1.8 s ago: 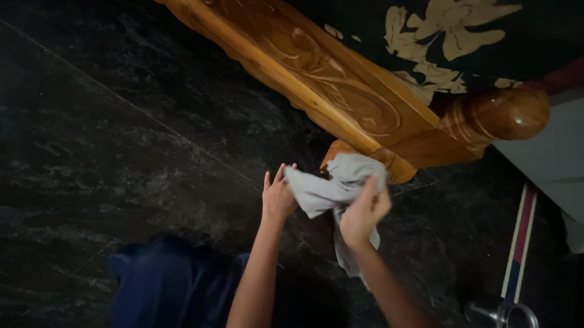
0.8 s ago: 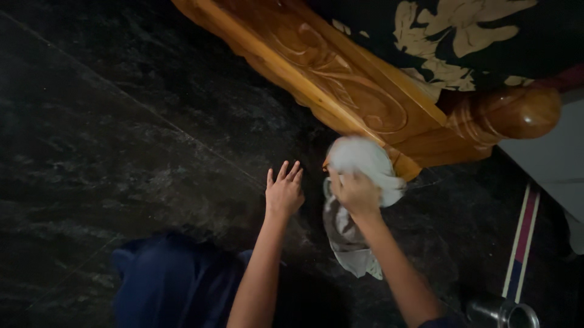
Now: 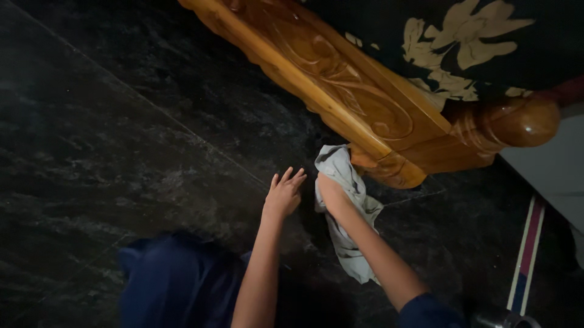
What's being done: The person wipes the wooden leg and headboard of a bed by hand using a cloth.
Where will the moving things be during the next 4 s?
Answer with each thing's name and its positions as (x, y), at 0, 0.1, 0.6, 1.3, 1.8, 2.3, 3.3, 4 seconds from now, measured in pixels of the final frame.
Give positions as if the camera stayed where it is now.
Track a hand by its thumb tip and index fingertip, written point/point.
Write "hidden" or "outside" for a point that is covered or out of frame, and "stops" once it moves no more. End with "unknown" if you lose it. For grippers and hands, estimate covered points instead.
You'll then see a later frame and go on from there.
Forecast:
light grey cloth: (351, 205) (353, 205) (350, 208) (342, 217) (364, 239) (368, 244) (366, 244) (362, 245)
left hand: (296, 193)/(304, 175) (296, 192)/(304, 175) (294, 192)/(304, 177) (302, 193)/(306, 170) (309, 193)/(308, 171) (299, 191)/(305, 172) (289, 198)/(305, 173) (288, 199)/(302, 175)
right hand: (330, 182)/(332, 179) (333, 178)/(335, 175) (336, 173)/(339, 170) (329, 188)/(333, 185) (353, 209)/(353, 209) (329, 214)/(351, 194) (337, 196)/(346, 190) (331, 200)/(338, 196)

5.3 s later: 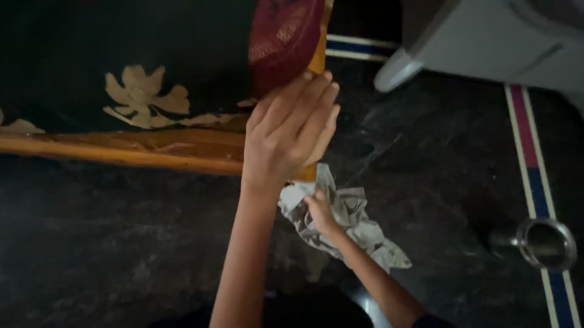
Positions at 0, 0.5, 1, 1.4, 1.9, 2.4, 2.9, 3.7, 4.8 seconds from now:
light grey cloth: (345, 217) (342, 207) (340, 209) (349, 212) (350, 212) (341, 210) (344, 210) (333, 218) (311, 230)
left hand: (334, 102)/(336, 86) (333, 72)/(320, 97) (330, 82)/(319, 89) (334, 83)/(324, 80) (334, 84)/(326, 86) (339, 92)/(329, 91) (344, 101)/(333, 101) (334, 110)/(325, 103) (309, 112)/(307, 93)
right hand: (302, 195)/(297, 186) (291, 202)/(297, 172) (274, 203)/(293, 167) (277, 203)/(304, 170) (278, 205)/(298, 180) (290, 187)/(306, 167) (288, 186)/(303, 173) (287, 187)/(302, 165) (280, 179)/(296, 160)

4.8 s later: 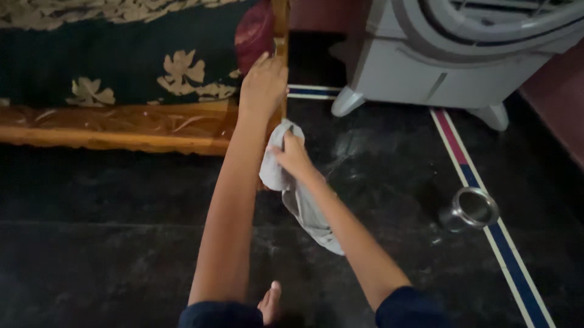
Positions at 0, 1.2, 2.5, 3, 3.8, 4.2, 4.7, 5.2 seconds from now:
light grey cloth: (297, 187) (321, 193) (319, 183) (317, 173) (316, 188) (316, 175) (316, 184) (316, 180)
left hand: (285, 89)/(281, 76) (284, 71)/(283, 74) (288, 57)/(281, 64) stops
right hand: (270, 147)/(281, 134) (286, 150)/(287, 150) (287, 151)/(284, 152) (273, 145)/(274, 139) (262, 156)/(274, 146) (258, 150)/(285, 126) (263, 159)/(274, 144) (266, 157)/(272, 143)

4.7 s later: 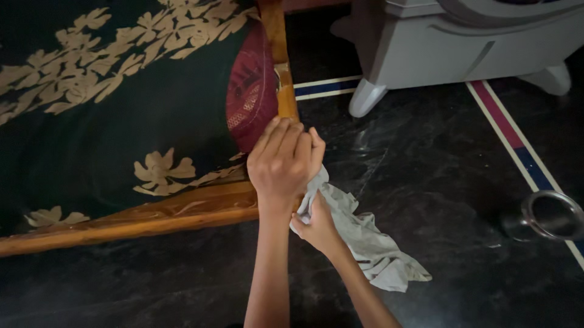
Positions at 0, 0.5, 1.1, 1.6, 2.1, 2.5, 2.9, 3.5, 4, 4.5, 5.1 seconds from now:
light grey cloth: (358, 235) (356, 231) (357, 232) (353, 228) (343, 206) (338, 215) (340, 207) (340, 191) (339, 184) stops
left hand: (309, 126)/(300, 139) (307, 127)/(300, 137) (304, 124)/(297, 134) (302, 130)/(299, 133) (307, 150)/(301, 146) (308, 154)/(302, 154) (310, 143)/(304, 139) (313, 149)/(303, 143) (309, 161)/(309, 156) (307, 159)/(306, 161) (308, 162)/(306, 160)
right hand: (291, 213)/(301, 195) (295, 213)/(298, 192) (339, 205)/(305, 188) (327, 186)/(309, 182) (321, 172)/(293, 161) (300, 182)/(292, 173) (275, 189)/(285, 157) (274, 185)/(285, 150) (276, 171)/(300, 125) (275, 172)/(292, 122) (278, 166)/(289, 126)

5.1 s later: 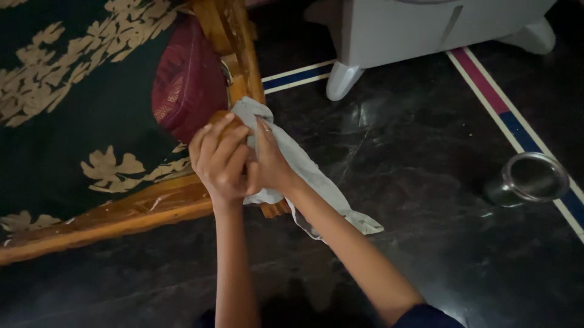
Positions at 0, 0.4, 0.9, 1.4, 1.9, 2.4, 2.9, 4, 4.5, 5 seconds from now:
light grey cloth: (303, 171) (297, 165) (297, 160) (296, 160) (293, 162) (292, 161) (292, 166) (296, 167) (291, 180) (304, 203)
left hand: (247, 153)/(246, 151) (247, 151)/(245, 149) (250, 151)/(244, 145) (251, 148)/(244, 141) (247, 147)/(241, 143) (246, 149)/(241, 145) (245, 150)/(241, 145) (248, 148)/(244, 123) (236, 147)/(234, 121) (243, 148)/(235, 126)
right hand: (235, 160)/(243, 119) (235, 157)/(243, 115) (238, 149)/(245, 107) (237, 148)/(254, 106) (238, 151)/(252, 104) (239, 147)/(257, 105) (235, 152)/(252, 107) (269, 118)/(256, 123) (240, 163)/(244, 133) (249, 192)/(260, 161)

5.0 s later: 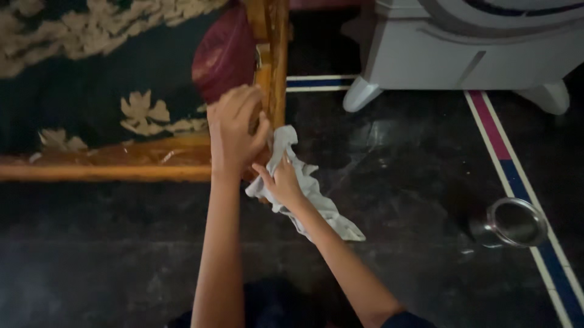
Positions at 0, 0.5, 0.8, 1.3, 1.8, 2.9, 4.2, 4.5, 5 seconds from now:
light grey cloth: (301, 187) (300, 164) (293, 165) (290, 143) (303, 150) (304, 151) (296, 157) (297, 163) (284, 167)
left hand: (262, 113)/(261, 91) (257, 111)/(260, 94) (256, 109)/(258, 93) (256, 106)/(261, 99) (253, 103)/(262, 99) (255, 101)/(260, 99) (255, 104)/(260, 100) (259, 105)/(259, 95) (262, 102)/(259, 93)
right hand: (255, 165)/(270, 140) (277, 135)/(270, 121) (263, 102)/(257, 97) (268, 74)/(263, 68) (332, 87)/(321, 105) (329, 80)/(316, 92) (266, 80)/(261, 76) (273, 84)/(265, 77) (272, 107)/(266, 99)

